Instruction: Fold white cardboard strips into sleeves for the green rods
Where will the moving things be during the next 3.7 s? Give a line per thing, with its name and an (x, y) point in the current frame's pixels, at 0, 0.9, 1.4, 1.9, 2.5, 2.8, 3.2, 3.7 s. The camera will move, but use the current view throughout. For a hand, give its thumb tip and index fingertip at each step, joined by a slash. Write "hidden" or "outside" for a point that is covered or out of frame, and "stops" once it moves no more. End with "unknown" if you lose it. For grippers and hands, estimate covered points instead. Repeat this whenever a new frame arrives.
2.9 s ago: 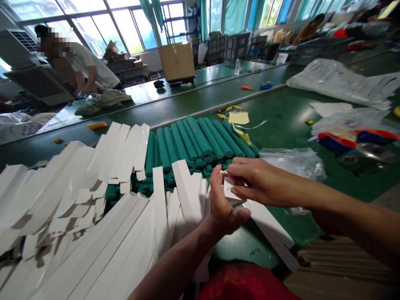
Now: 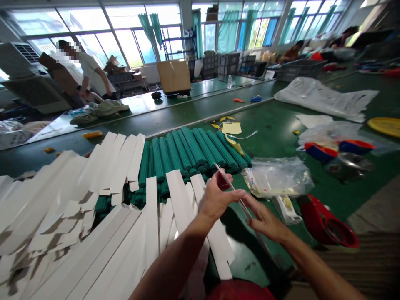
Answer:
white cardboard sleeve box: (242, 205) (231, 182) (246, 181) (243, 180) (237, 180) (234, 181) (228, 181) (233, 186)
left hand: (246, 193)/(226, 172) (232, 168)/(226, 165) (248, 184)/(240, 173) (237, 177)/(237, 166) (226, 171)/(226, 158) (231, 173)/(235, 163) (221, 176)/(219, 162) (247, 188)/(221, 160)
right hand: (242, 218)/(234, 194) (227, 199)/(237, 195) (260, 182)/(249, 172) (249, 183)/(251, 176) (244, 177)/(243, 179) (238, 174)/(234, 174) (237, 176)/(229, 175) (231, 181)/(230, 184)

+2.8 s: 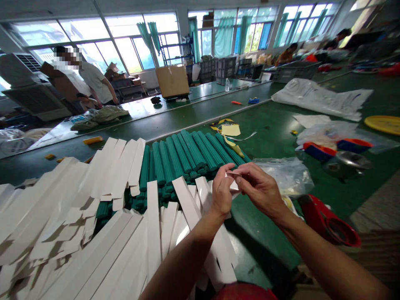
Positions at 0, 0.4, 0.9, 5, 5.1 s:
white cardboard sleeve box: (216, 223) (216, 223) (216, 223) (210, 208) (208, 215)
white cardboard sleeve box: (233, 183) (228, 184) (232, 188) hidden (252, 188)
left hand: (231, 175)/(234, 165) (220, 179)/(219, 165) (247, 190)/(221, 162) (242, 236)/(236, 220) (229, 238)/(230, 226)
right hand: (237, 176)/(233, 176) (236, 178)/(228, 177) (231, 183)/(230, 186) unknown

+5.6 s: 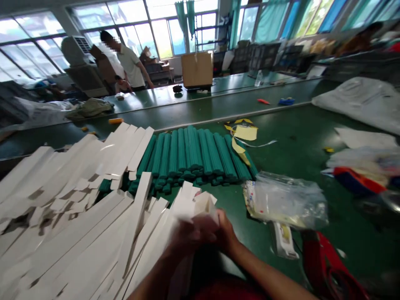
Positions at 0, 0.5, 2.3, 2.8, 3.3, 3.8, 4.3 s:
white cardboard sleeve box: (205, 215) (208, 210) (212, 192) (209, 197) (205, 202) (213, 189) (209, 186)

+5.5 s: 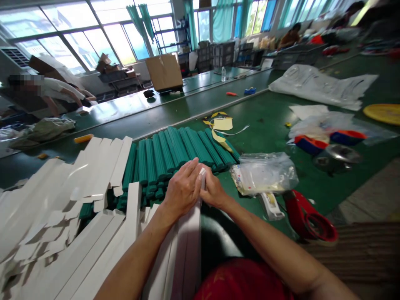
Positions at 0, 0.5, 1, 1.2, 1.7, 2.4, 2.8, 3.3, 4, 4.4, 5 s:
white cardboard sleeve box: (201, 182) (210, 185) (208, 180) (206, 182) (215, 179) (229, 175) (222, 173) (217, 173) (216, 181) (207, 170) (220, 179)
red tape dispenser: (308, 218) (308, 218) (308, 218) (308, 218) (305, 209) (312, 172) (311, 176) stops
clear plastic bag of labels: (264, 174) (264, 174) (264, 174) (264, 174) (264, 174) (264, 174) (257, 171) (263, 165) (275, 149) stops
small white tape dispenser: (271, 205) (271, 205) (271, 205) (271, 205) (271, 205) (271, 205) (271, 205) (271, 205) (276, 183) (274, 182) (274, 179)
left hand: (201, 177)/(206, 166) (207, 183)/(212, 168) (206, 181)/(213, 166) (204, 181)/(212, 166) (200, 183)/(205, 167) (208, 182)/(216, 166) (206, 180)/(214, 165) (204, 181)/(211, 166) (210, 183)/(216, 170) (216, 180)/(223, 168) (217, 175)/(220, 163)
right hand: (195, 186)/(197, 166) (200, 189)/(201, 167) (201, 186)/(200, 174) (196, 187)/(195, 173) (293, 210)/(311, 211) (306, 173)/(311, 175) (271, 172)/(272, 175) unknown

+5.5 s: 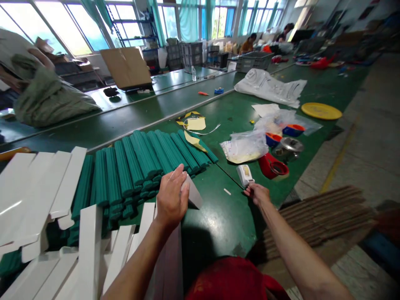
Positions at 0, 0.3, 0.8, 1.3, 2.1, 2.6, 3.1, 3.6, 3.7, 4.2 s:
white cardboard sleeve box: (172, 262) (172, 262) (172, 262) (172, 262) (172, 262) (170, 254) (172, 231) (198, 218) (200, 197) (174, 181)
white cardboard sleeve box: (192, 192) (161, 201) (157, 207) (144, 222) (166, 207) (229, 226) (221, 223) stops
left hand: (188, 186)/(192, 175) (185, 189)/(187, 175) (193, 192)/(195, 176) (189, 194)/(179, 174) (184, 203)/(183, 179) (179, 219)/(170, 211) (177, 213)/(165, 195) (180, 226)/(189, 216) (183, 206)/(170, 186) (185, 182)/(171, 173)

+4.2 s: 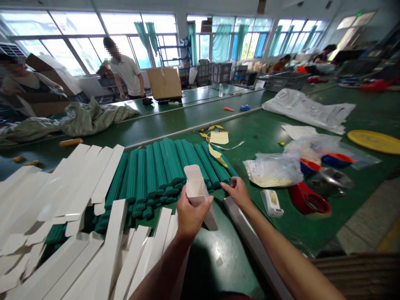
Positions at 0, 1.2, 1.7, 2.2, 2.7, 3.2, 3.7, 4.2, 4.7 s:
white cardboard sleeve box: (199, 193) (207, 191) (210, 193) (215, 197) (214, 198) (212, 198) (210, 200) (207, 200) (204, 201)
bundle of green rods: (222, 165) hidden hidden (251, 125) hidden hidden hidden hidden hidden
left hand: (210, 197)/(196, 184) (216, 192)/(203, 178) (220, 193)/(204, 175) (226, 198)/(204, 178) (226, 203)/(201, 182) (209, 194)/(212, 182) (209, 204)/(209, 177) (207, 190)/(208, 174) (202, 195)/(208, 184)

